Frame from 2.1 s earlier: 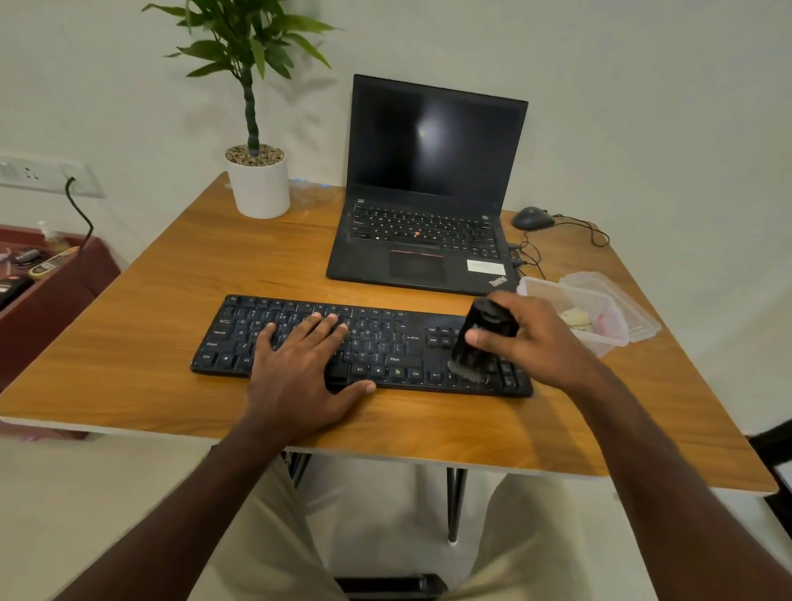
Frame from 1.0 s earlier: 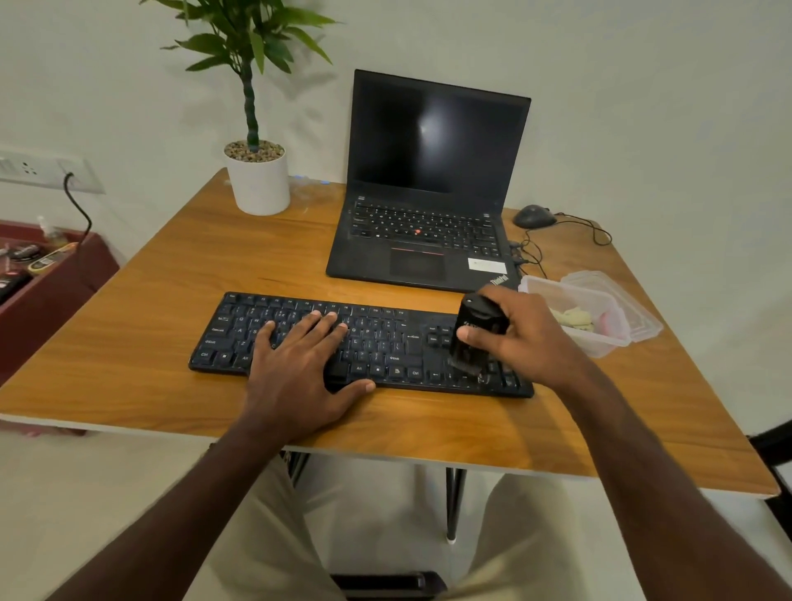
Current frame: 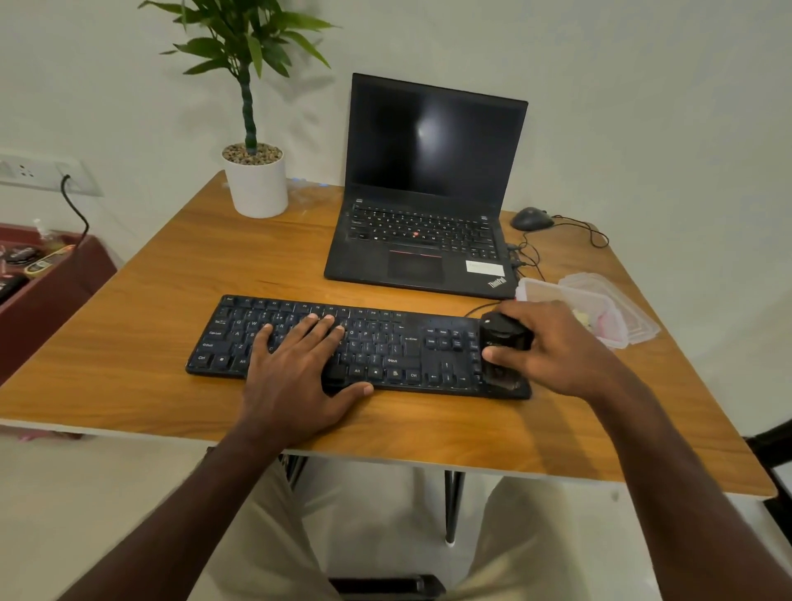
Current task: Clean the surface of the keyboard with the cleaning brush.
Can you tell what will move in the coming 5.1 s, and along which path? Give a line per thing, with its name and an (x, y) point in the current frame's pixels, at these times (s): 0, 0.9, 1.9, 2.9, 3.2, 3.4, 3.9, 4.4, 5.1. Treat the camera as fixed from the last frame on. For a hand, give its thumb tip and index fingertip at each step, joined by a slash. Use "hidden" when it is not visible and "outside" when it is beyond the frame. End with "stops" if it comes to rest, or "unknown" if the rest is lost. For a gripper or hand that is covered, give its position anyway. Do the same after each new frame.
black cleaning brush: (504, 348) (517, 339) (537, 335) (553, 358) (527, 352) (499, 345) (490, 337) (574, 366) (613, 396)
left hand: (372, 380)/(338, 325) (373, 381)/(338, 330) (457, 395)/(440, 357) (455, 393)/(439, 355) (455, 393)/(440, 354) (455, 394)/(440, 355) (454, 391)/(438, 354) (453, 391)/(439, 353) (463, 395)/(436, 359)
right hand: (484, 353)/(486, 336) (497, 334)/(505, 325) (510, 336)/(520, 326) (529, 345)/(544, 345) (499, 334)/(515, 335) (471, 338)/(487, 333) (465, 328)/(479, 322) (555, 360)/(561, 355) (615, 373)/(623, 370)

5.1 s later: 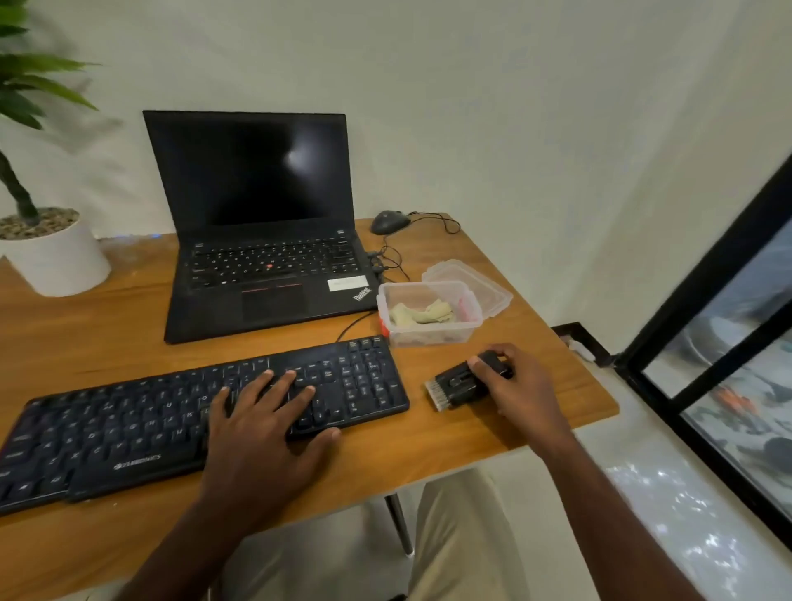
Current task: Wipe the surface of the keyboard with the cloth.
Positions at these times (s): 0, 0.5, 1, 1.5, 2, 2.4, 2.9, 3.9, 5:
pale yellow cloth: (422, 313) (422, 313) (401, 316) (373, 356) (273, 401) (252, 417) (265, 413) (213, 385) (134, 372)
left hand: (335, 429)/(307, 396) (386, 357)/(362, 338) (392, 337)/(374, 327) (335, 300)/(378, 312) (226, 331)/(297, 345) (229, 356)/(279, 346) (248, 352)/(293, 358) (187, 353)/(233, 360) (61, 481)/(10, 423)
right hand: (472, 355)/(481, 348) (463, 327)/(472, 314) (407, 327)/(409, 315) (357, 308)/(360, 318) (259, 352)/(268, 355) (224, 398)/(238, 364) (238, 373)/(249, 370) (230, 382)/(203, 375) (139, 356)/(137, 350)

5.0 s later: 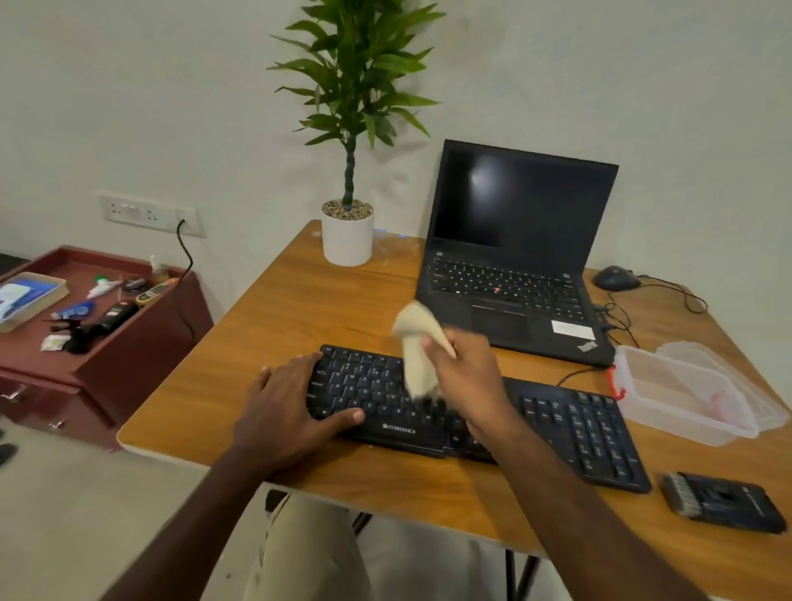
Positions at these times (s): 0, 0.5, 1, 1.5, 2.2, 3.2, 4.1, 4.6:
pale yellow cloth: (420, 348) (326, 340) (335, 338) (396, 361) (391, 358) (428, 368) (512, 386) (540, 389)
left hand: (358, 411)/(320, 350) (364, 402)/(318, 349) (363, 402)/(326, 341) (362, 400)/(328, 345) (364, 399)/(327, 346) (364, 397)/(328, 347) (363, 399)/(329, 350) (395, 417)/(356, 357)
right hand: (428, 338)/(420, 331) (341, 358)/(326, 332) (359, 345)/(332, 318) (434, 360)/(392, 353) (426, 363)/(381, 353) (463, 374)/(424, 360) (549, 405)/(510, 380) (564, 412)/(538, 383)

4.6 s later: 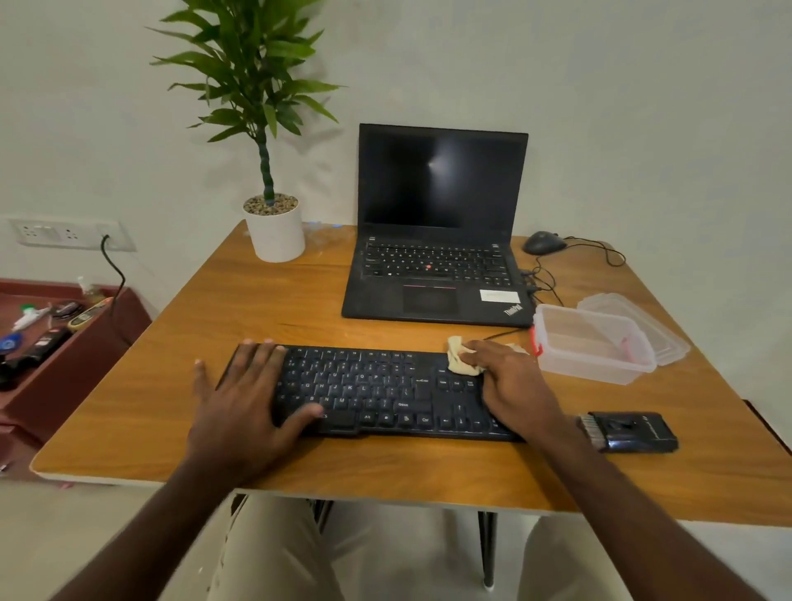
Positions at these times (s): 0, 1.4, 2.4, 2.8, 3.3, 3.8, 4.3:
pale yellow cloth: (464, 356) (441, 348) (497, 355) (420, 347) (462, 312) (434, 335) (414, 317)
black keyboard: (380, 392) (367, 373) (369, 374) (371, 373) (371, 375) (377, 376) (389, 380)
left hand: (318, 402)/(281, 351) (405, 411)/(377, 346) (407, 415)/(382, 348) (407, 414)/(382, 347) (407, 414)/(382, 346) (424, 415)/(389, 347) (280, 382)/(240, 343)
right hand: (487, 373)/(463, 351) (474, 362)/(441, 341) (519, 360)/(501, 339) (448, 363)/(420, 333) (482, 322)/(462, 301) (453, 341)/(434, 321) (426, 313)/(421, 305)

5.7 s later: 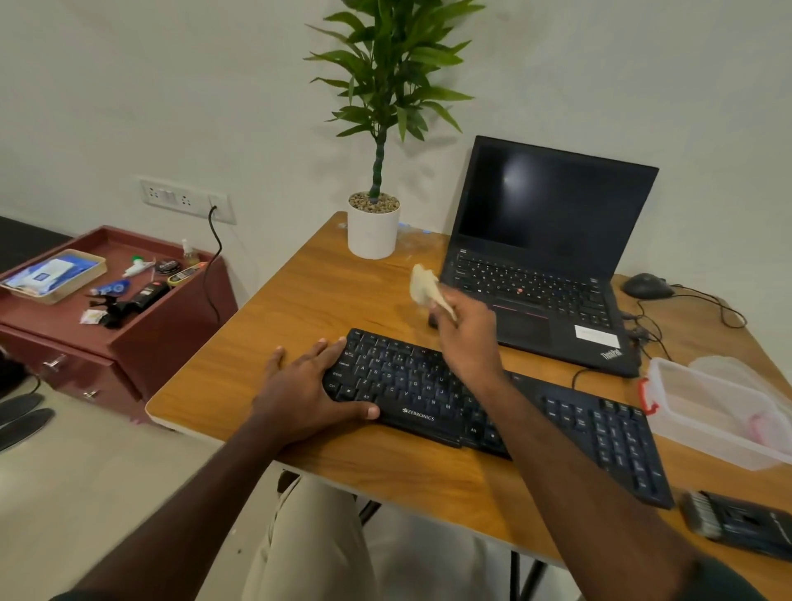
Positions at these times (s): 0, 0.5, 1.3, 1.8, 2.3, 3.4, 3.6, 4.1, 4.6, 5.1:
pale yellow cloth: (429, 291) (393, 372) (413, 374) (489, 402) (469, 380) (481, 377) (566, 347) (446, 377) (609, 363) (556, 419)
left hand: (375, 406)/(342, 333) (376, 408)/(344, 334) (380, 416)/(344, 333) (380, 415)/(344, 333) (381, 415)/(345, 334) (380, 412)/(345, 334) (380, 412)/(345, 334) (381, 411)/(347, 334) (504, 455)/(474, 357) (513, 451)/(485, 368)
right hand: (434, 305)/(436, 282) (408, 392)/(380, 375) (423, 393)/(398, 370) (501, 387)/(488, 394) (468, 404)/(451, 371) (495, 375)/(478, 365) (574, 357)/(569, 338) (460, 392)/(453, 372) (620, 385)/(619, 358) (561, 442)/(540, 411)

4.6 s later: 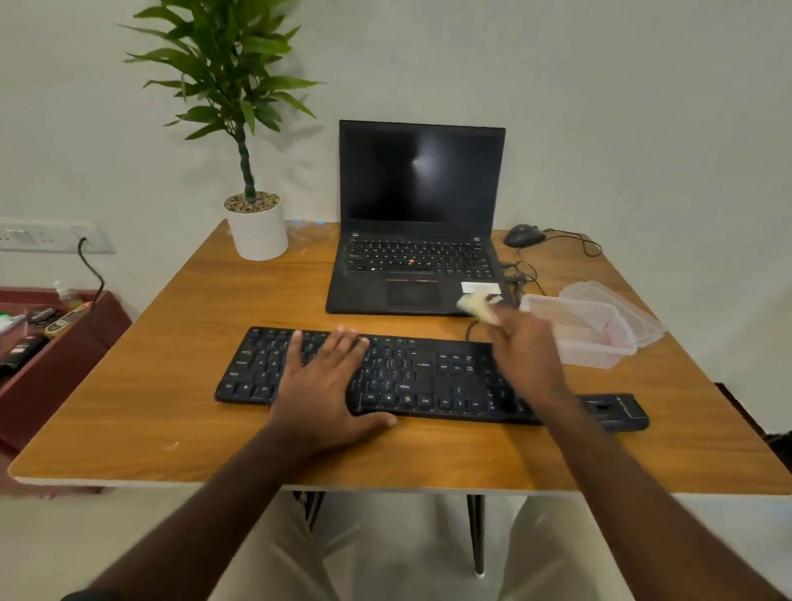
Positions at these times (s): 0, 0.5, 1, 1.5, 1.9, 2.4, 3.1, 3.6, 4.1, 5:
pale yellow cloth: (479, 307) (442, 367) (440, 361) (511, 297) (482, 364) (532, 289) (521, 338) (495, 365) (520, 337) (377, 359)
left hand: (396, 411)/(363, 331) (404, 405)/(377, 338) (403, 404)/(377, 339) (402, 405)/(378, 337) (402, 403)/(376, 339) (402, 404)/(378, 338) (403, 404)/(377, 341) (403, 402)/(377, 340) (402, 404)/(377, 339) (252, 410)/(233, 342)
right hand: (489, 324)/(487, 301) (448, 386)/(429, 364) (440, 383)/(421, 359) (531, 295)/(523, 276) (490, 389)/(467, 361) (542, 310)/(538, 281) (538, 331)/(523, 319) (504, 381)/(486, 353) (536, 343)/(521, 321) (381, 340)/(369, 341)

